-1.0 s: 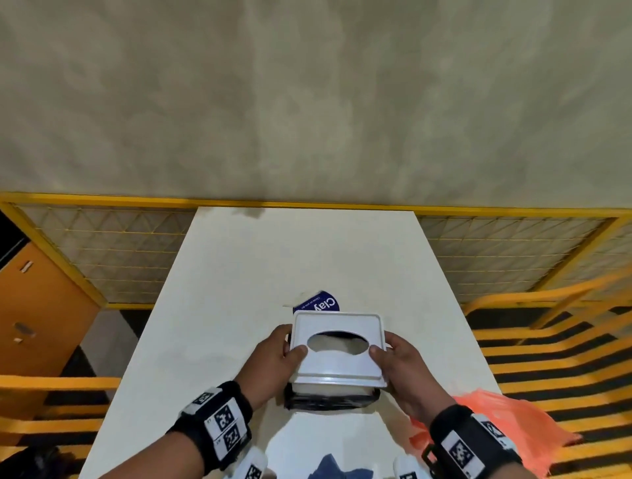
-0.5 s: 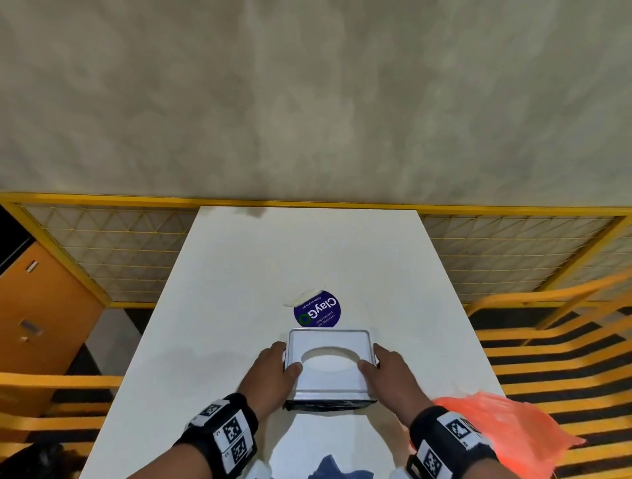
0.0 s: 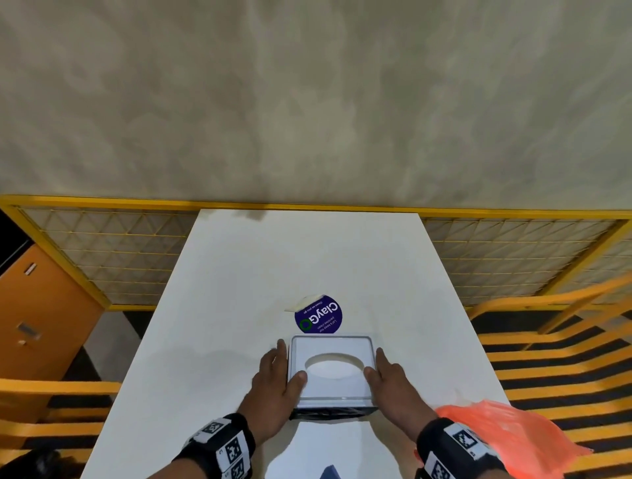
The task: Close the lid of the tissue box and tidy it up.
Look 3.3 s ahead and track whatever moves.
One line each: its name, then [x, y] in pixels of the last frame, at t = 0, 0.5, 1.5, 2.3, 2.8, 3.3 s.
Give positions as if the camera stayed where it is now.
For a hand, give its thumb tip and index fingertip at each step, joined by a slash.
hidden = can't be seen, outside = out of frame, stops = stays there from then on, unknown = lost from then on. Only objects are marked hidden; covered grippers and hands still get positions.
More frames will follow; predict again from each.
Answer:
white tissue box lid with oval opening: [333, 370] [331, 366] [322, 338] stops
white tissue sheet: [334, 369] [334, 369] [334, 369] [307, 294] [312, 291] [317, 280]
left hand: [302, 371]/[281, 339] [322, 393]/[287, 334] [323, 365]/[283, 313] [319, 344]/[310, 318] [308, 342]/[307, 337] [305, 315]/[308, 303]
right hand: [367, 366]/[379, 347] [361, 362]/[371, 341] [328, 343]/[319, 336] [327, 330]/[322, 328] [334, 329]/[326, 322] [343, 318]/[341, 314]

